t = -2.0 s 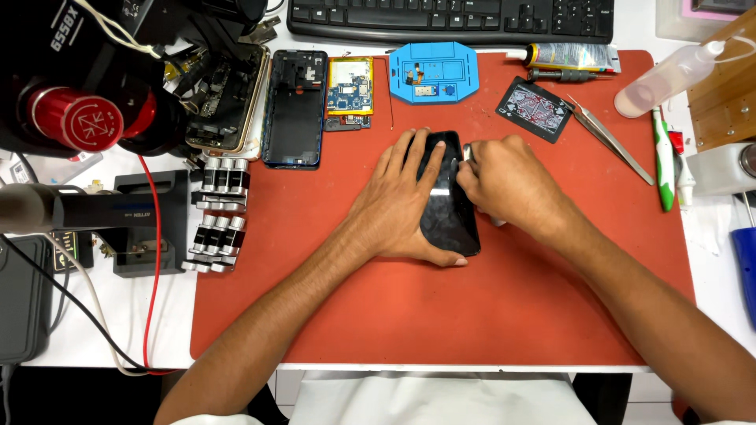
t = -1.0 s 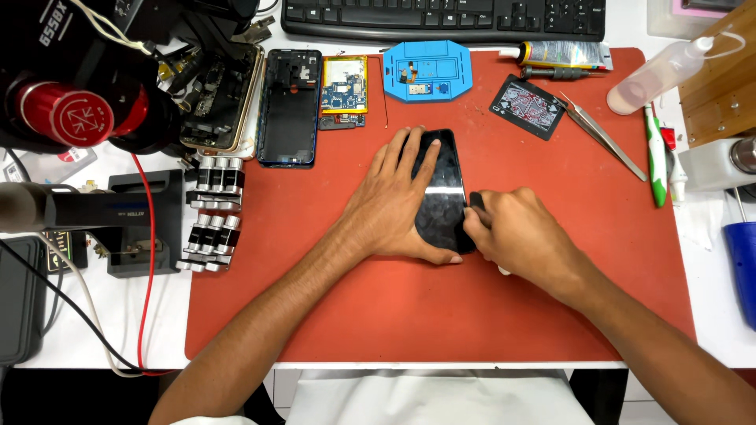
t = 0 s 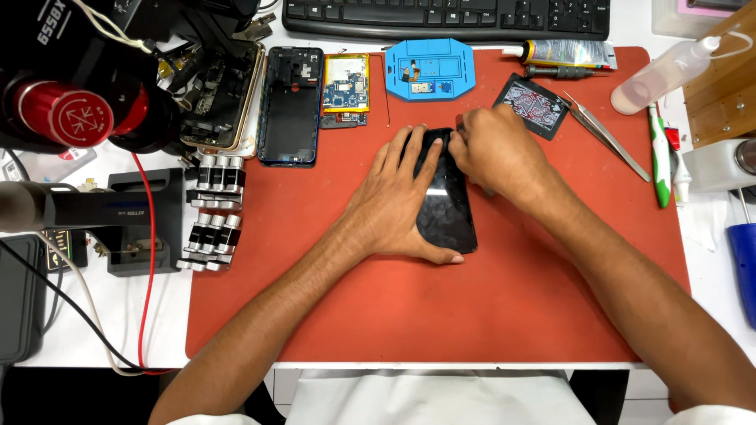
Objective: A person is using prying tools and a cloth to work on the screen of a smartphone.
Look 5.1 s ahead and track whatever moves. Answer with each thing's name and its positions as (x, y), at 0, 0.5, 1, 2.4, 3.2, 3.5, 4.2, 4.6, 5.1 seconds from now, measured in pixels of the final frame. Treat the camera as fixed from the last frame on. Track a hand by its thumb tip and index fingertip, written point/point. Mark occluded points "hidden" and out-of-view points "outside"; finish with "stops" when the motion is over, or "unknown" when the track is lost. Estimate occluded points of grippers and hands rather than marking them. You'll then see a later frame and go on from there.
thin flat metal prying tool: (475, 155) (484, 184) (487, 221) (483, 189) (489, 204) (497, 252) (483, 189) (476, 149) (489, 215)
right hand: (458, 131)/(477, 150) (471, 160)/(492, 176) (471, 199)/(491, 223) (464, 166)/(484, 193) (473, 185)/(495, 209) (477, 227)/(501, 255) (465, 166)/(488, 190) (457, 118)/(478, 141) (471, 193)/(496, 216)

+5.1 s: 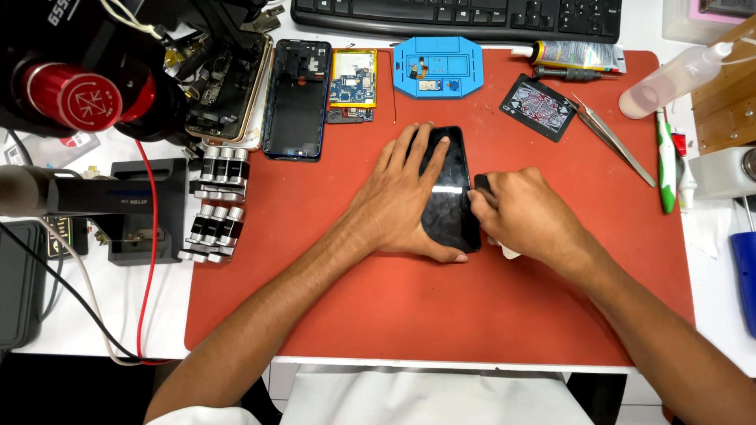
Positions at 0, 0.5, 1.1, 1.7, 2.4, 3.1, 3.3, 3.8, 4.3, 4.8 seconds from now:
thin flat metal prying tool: (494, 215) (502, 257) (486, 163) (491, 201) (498, 240) (481, 153) (488, 188) (502, 252) (486, 167) (493, 157)
right hand: (476, 192)/(501, 216) (483, 233)/(509, 259) (465, 136)/(492, 158) (476, 177)/(497, 203) (479, 215)/(501, 242) (468, 125)/(483, 147) (475, 163)/(495, 187) (481, 228)/(511, 252) (470, 142)/(489, 165) (466, 128)/(490, 156)

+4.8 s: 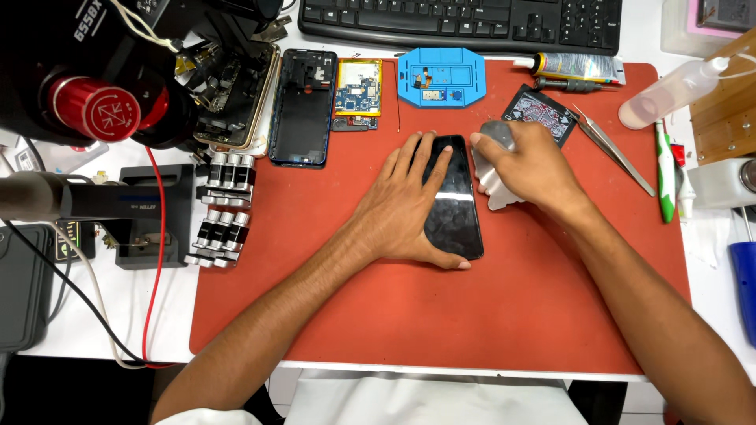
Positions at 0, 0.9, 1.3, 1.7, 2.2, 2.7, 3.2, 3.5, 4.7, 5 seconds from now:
black smartphone: (450, 198) (450, 199) (440, 185) (436, 186) (445, 184) (445, 186) (445, 185) (451, 184) (463, 166) (464, 185)
thin flat metal prying tool: (496, 165) (529, 187) (538, 184) (536, 183) (529, 173) (530, 166) (531, 168) (524, 186) (539, 155) (536, 142)
left hand: (467, 266)/(449, 149) (411, 213)/(475, 187) (400, 204)/(446, 155) (415, 222)/(432, 164) (426, 218)/(439, 159) (428, 226)/(446, 162) (432, 225)/(441, 157) (438, 215)/(447, 151) (463, 203)/(449, 148) (456, 200)/(461, 159)
right hand: (470, 137)/(493, 164) (493, 175)/(496, 182) (501, 166)/(509, 173) (509, 172)/(508, 174) (505, 162)/(506, 164) (518, 158)/(524, 166) (510, 157)/(514, 162) (503, 175)/(505, 181) (505, 159)/(518, 152) (502, 140)/(519, 136)

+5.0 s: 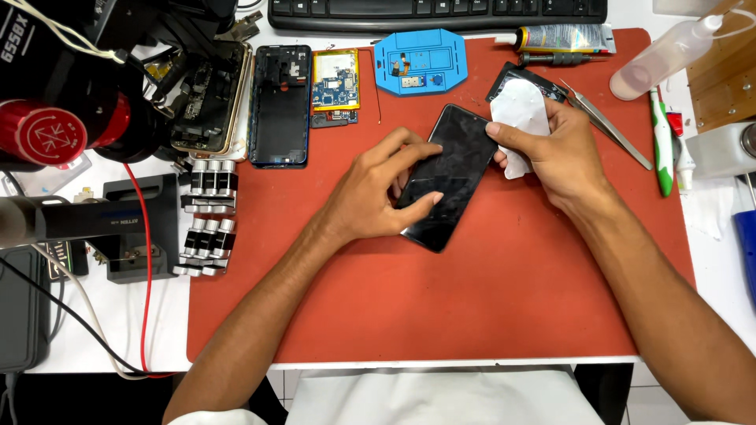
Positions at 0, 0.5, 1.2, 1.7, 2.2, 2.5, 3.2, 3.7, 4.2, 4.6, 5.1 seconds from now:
black smartphone: (446, 177) (443, 185) (438, 187) (423, 191) (421, 189) (420, 190) (419, 190) (417, 190) (412, 189) (410, 192) (409, 198)
thin flat metal prying tool: (519, 126) (507, 131) (514, 132) (492, 168) (486, 193) (486, 195) (482, 198) (477, 201) (476, 204) (474, 213) (469, 223)
left hand: (438, 195)/(439, 151) (430, 210)/(439, 176) (462, 201)/(440, 109) (454, 183)/(434, 115) (445, 169)/(429, 118) (445, 169)/(428, 119) (447, 170)/(427, 120) (443, 166)/(422, 114) (440, 160)/(414, 115) (442, 168)/(415, 118) (436, 176)/(421, 122)
right hand: (483, 127)/(501, 121) (479, 141)/(492, 131) (478, 134)/(492, 126) (469, 152)/(470, 158) (457, 187)/(463, 187) (458, 193)/(464, 195) (452, 196)/(462, 200) (446, 193)/(456, 202) (453, 195)/(452, 203) (456, 216)/(453, 219) (452, 226)/(445, 229)

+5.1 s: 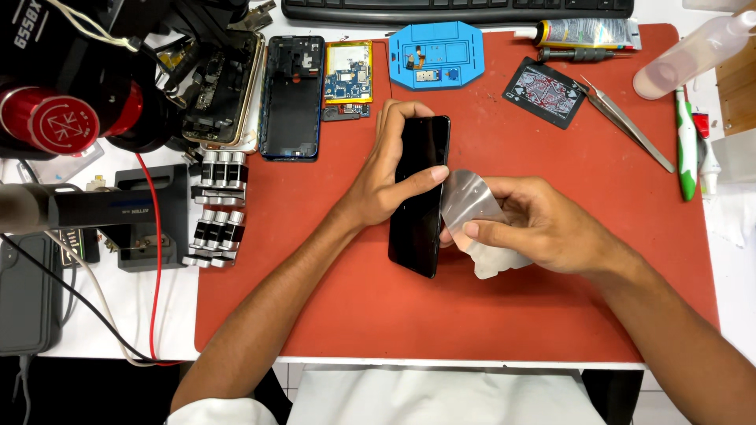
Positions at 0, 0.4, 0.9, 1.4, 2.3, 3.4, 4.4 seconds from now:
black smartphone: (419, 194) (419, 195) (421, 193) (410, 168) (417, 169) (412, 183) (416, 182)
thin flat metal prying tool: (481, 222) (480, 225) (484, 225) (491, 191) (486, 179) (477, 198) (480, 198)
left hand: (449, 173)/(434, 116) (446, 175)/(433, 118) (444, 169)/(434, 117) (433, 144)/(400, 103) (429, 147)/(413, 101) (428, 171)/(408, 139) (430, 173)/(420, 149)
right hand: (463, 224)/(456, 227) (460, 231)/(453, 234) (465, 232)/(456, 232) (474, 189)/(471, 196) (467, 174)/(463, 176) (464, 190)/(472, 202) (467, 185)/(469, 196)

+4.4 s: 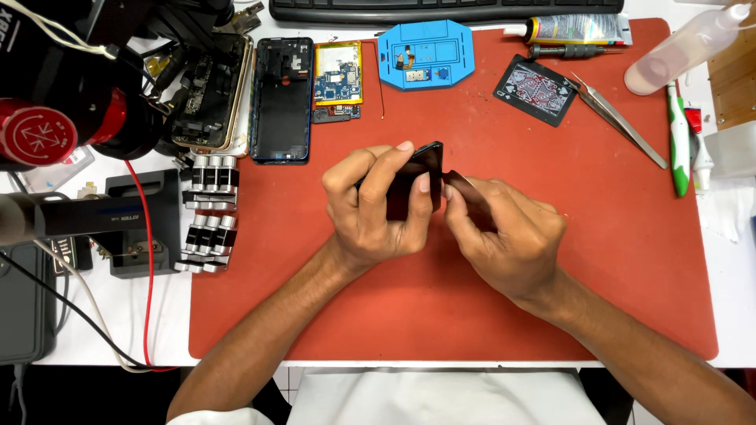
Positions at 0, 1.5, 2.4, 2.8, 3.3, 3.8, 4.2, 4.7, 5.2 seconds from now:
black smartphone: (404, 184) (413, 197) (400, 210) (398, 211) (396, 212) (395, 212) (412, 203) (422, 201) (423, 197)
thin flat metal prying tool: (470, 198) (483, 201) (479, 237) (473, 243) (465, 256) (463, 257) (482, 225) (493, 205) (489, 180)
left hand: (419, 175)/(407, 151) (430, 190)/(421, 166) (416, 224)/(395, 178) (408, 216)/(390, 174) (397, 218)/(393, 175) (393, 213)/(392, 176) (415, 186)/(396, 160) (427, 170)/(412, 147) (438, 141)/(430, 129)
right hand: (456, 185)/(459, 196) (464, 180)/(461, 186) (453, 229)/(447, 237) (442, 234)/(447, 239) (437, 244)/(440, 244) (436, 245)/(441, 248) (456, 209)/(464, 218) (469, 190)/(470, 198) (472, 159)/(479, 181)

